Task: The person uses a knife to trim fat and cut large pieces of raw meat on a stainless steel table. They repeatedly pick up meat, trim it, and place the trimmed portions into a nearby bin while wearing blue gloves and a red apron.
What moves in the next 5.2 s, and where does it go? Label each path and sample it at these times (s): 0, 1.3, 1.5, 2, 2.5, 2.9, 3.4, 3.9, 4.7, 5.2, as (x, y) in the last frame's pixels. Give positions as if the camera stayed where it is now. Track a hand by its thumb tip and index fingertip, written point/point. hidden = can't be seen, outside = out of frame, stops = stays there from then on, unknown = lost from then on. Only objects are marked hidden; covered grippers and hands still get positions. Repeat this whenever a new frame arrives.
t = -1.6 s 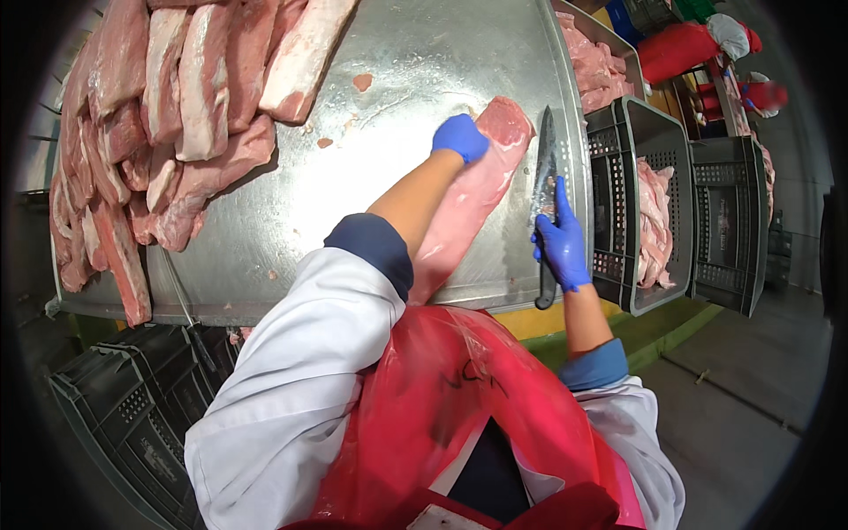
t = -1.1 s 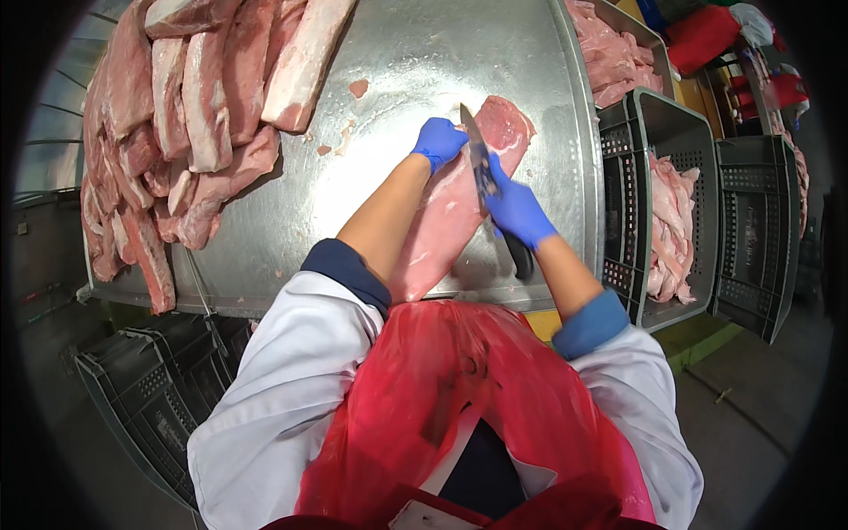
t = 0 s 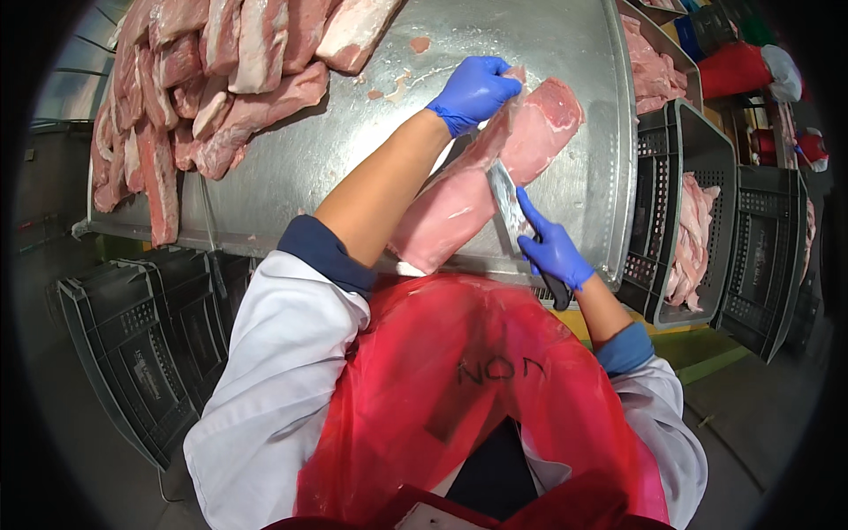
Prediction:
black-handled butcher knife: (518, 228) (452, 219) (496, 146) (490, 201) (472, 233) (606, 232) (595, 244) (596, 222) stops
lean pink pork loin: (488, 179) (461, 163) (461, 163) (474, 166) (515, 131) (515, 131) (482, 122) (705, 54) hidden hidden
short pork loin portion: hidden hidden hidden hidden (369, 152) (683, 20) hidden hidden hidden hidden
thin pink meat trimming: (501, 113) (190, 346) (263, 308) hidden hidden hidden hidden hidden hidden hidden
pork loin with white fat cap: (360, 24) (360, 24) (360, 24) (360, 24) (360, 24) (360, 24) (360, 24) (360, 24) (378, 13) (420, 85)
left hand: (519, 87)/(514, 91) (142, 371)/(136, 344) (254, 301)/(242, 293) (435, 217)/(423, 171) (381, 156)/(364, 135) (654, 21)/(628, 20) (485, 131)/(468, 98) (673, 30)/(673, 37) (379, 30)/(354, 9) (406, 103)/(405, 95)
right hand: (521, 227)/(516, 180) (472, 237)/(451, 190) (500, 166)/(495, 120) (495, 212)/(491, 168) (482, 245)/(481, 209) (595, 260)/(618, 223) (590, 278)/(609, 243) (592, 255)/(609, 220) stops

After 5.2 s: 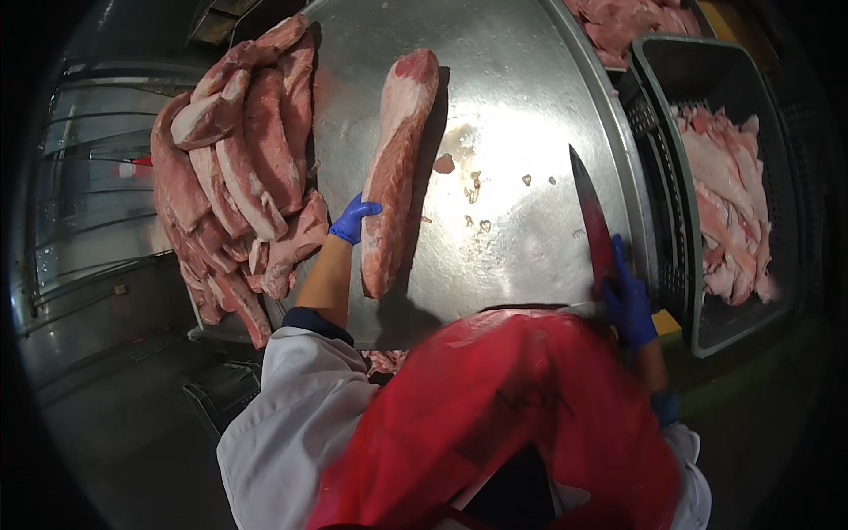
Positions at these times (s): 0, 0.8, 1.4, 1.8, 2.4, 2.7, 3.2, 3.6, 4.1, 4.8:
black-handled butcher knife: (599, 245) (491, 136) (474, 148) (477, 267) (620, 306) (618, 265) (504, 126) (497, 147) (567, 153) (484, 163)
pork loin with white fat cap: (396, 170) (433, 157) (429, 146) (429, 153) (418, 177) (428, 214) (446, 211) (448, 211) (464, 202) (442, 216)
left hand: (378, 205)/(386, 188) (434, 211)/(405, 153) (447, 171)/(405, 127) (446, 155)/(400, 122) (392, 189)/(406, 177) (414, 123)/(393, 119) (441, 131)/(426, 120) (422, 178)/(420, 166) (474, 110)/(450, 102) (441, 103)/(438, 113)
right hand: (607, 285)/(616, 237) (489, 133)/(494, 99) (467, 157)/(474, 113) (485, 278)/(486, 234) (620, 337)/(641, 285) (624, 291)/(636, 237) (507, 142)/(512, 98) (494, 152)/(494, 112) (565, 173)/(576, 122) (481, 165)/(476, 128)

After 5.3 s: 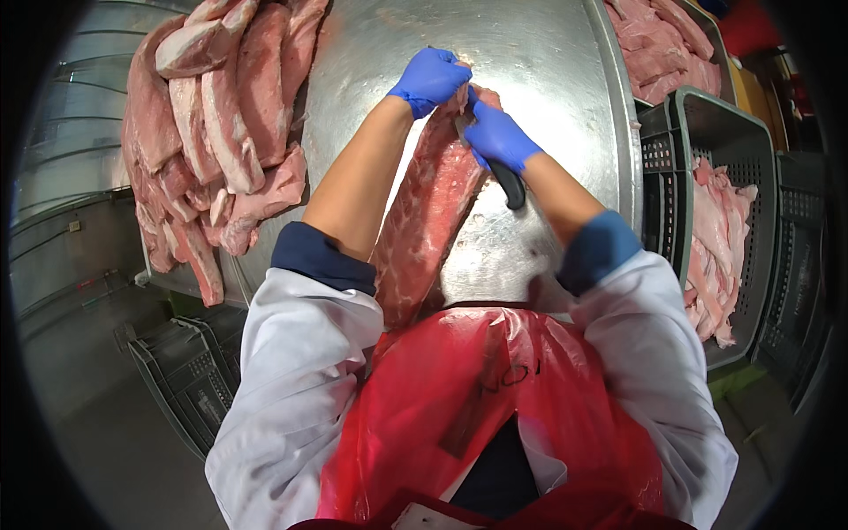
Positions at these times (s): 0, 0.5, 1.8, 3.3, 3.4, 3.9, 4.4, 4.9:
black-handled butcher knife: (474, 139) (494, 244) (441, 314) (460, 107) (481, 130) (506, 220) (479, 218) (534, 261)
pork loin with white fat cap: (432, 205) (429, 208) (429, 208) (378, 213) (385, 214) (450, 201) (444, 213) (443, 220)
long red meat strip: (458, 86) (347, 118) (308, 260) hidden hidden hidden hidden hidden
left hand: (460, 72)/(459, 83) (295, 75)/(308, 72) (276, 229)/(280, 212) (342, 284)/(318, 275) (341, 246)/(316, 244) (419, 221)/(406, 199) (372, 250)/(367, 238) (461, 232)/(439, 202)
right hand: (469, 138)/(465, 104) (512, 251)/(482, 204) (432, 308)/(406, 270) (466, 118)/(452, 74) (487, 148)/(481, 98) (505, 238)/(511, 188) (477, 231)/(466, 183) (536, 284)/(538, 220)

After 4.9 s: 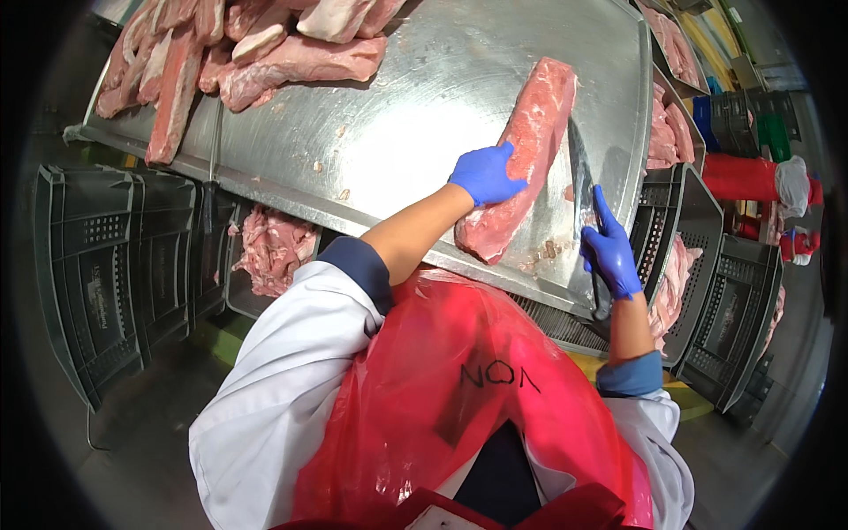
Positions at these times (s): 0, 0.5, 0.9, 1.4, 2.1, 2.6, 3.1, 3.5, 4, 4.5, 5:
black-handled butcher knife: (586, 219) (512, 174) (514, 203) (577, 235) (524, 277) (538, 182) (511, 185) (500, 229) (489, 352) (489, 197) (486, 224)
pork loin with white fat cap: (522, 159) (522, 164) (522, 164) (522, 164) (522, 164) (522, 164) (508, 162) (504, 143) stops
small fatty meat scrap: hidden (479, 139) (479, 140) (475, 173) (461, 178) (256, 236) hidden hidden hidden hidden hidden
left hand: (522, 178)/(502, 150) (484, 150)/(476, 152) (481, 150)/(475, 149) (475, 184)/(467, 175) (466, 192)/(467, 177) (268, 245)/(267, 238) (281, 235)/(272, 227) (351, 185)/(350, 168) (471, 202)/(461, 192) (481, 203)/(479, 211) (481, 203)/(478, 207)
right hand: (585, 235)/(595, 191) (521, 188)/(527, 151) (524, 215)/(514, 177) (590, 269)/(589, 219) (533, 284)/(516, 241) (534, 203)/(540, 159) (511, 200)/(519, 157) (503, 248)/(514, 202) (500, 379)/(519, 324) (480, 230)/(508, 188) (472, 243)/(503, 209)

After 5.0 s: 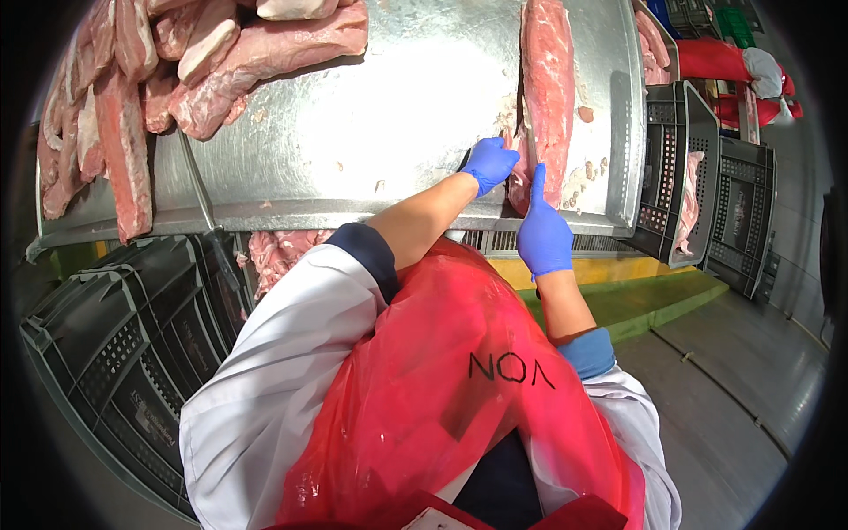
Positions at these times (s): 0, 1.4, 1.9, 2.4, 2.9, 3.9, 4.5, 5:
black-handled butcher knife: (533, 179) (510, 185) (552, 175) (597, 177) (621, 207) (634, 214) (625, 200) (618, 165)
pork loin with white fat cap: (546, 103) (546, 103) (546, 103) (560, 92) (511, 55) (607, 144) (596, 148) (535, 100)
wedge-shaped meat trimming: (514, 166) (484, 133) (325, 260) hidden hidden hidden hidden hidden
left hand: (516, 156)/(511, 160) (482, 114)/(480, 120) (304, 262)/(299, 242) (531, 125)/(477, 78) (471, 83)/(429, 52) (597, 138)/(598, 106) (591, 134)/(588, 123) (486, 115)/(484, 62)
right hand: (524, 200)/(545, 160) (512, 202)/(521, 156) (558, 200)/(567, 157) (601, 185)/(611, 150) (618, 217)/(631, 186) (628, 233)/(646, 208) (621, 214)/(633, 187) (611, 181)/(629, 154)

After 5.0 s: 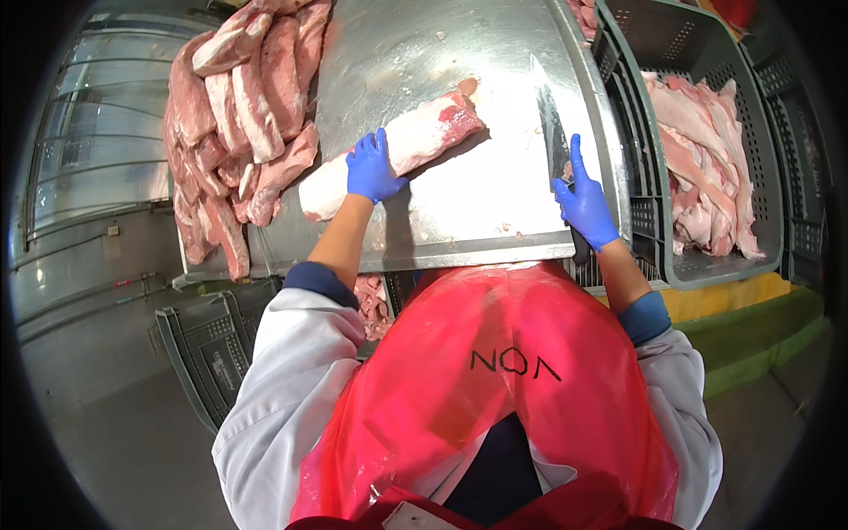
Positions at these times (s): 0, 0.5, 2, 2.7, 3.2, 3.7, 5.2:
black-handled butcher knife: (560, 159) (492, 117) (485, 141) (588, 198) (435, 116) (458, 182) (382, 147)
pork loin with white fat cap: (391, 151) (404, 156) (405, 149) (387, 147) (364, 156) (366, 159) (355, 156)
long strip of pork fat: hidden hidden hidden hidden (410, 122) (411, 118) (391, 121)
left hand: (406, 170)/(382, 132) (411, 179)/(393, 139) (392, 172)/(403, 136) (464, 129)/(460, 118) (415, 129)/(414, 123) (419, 118)/(408, 116) (425, 93)/(404, 87)
right hand: (557, 182)/(575, 136) (497, 132)/(497, 89) (487, 167)/(496, 124) (583, 223)/(599, 174) (448, 136)/(439, 95) (449, 181)/(443, 144) (388, 172)/(391, 154)

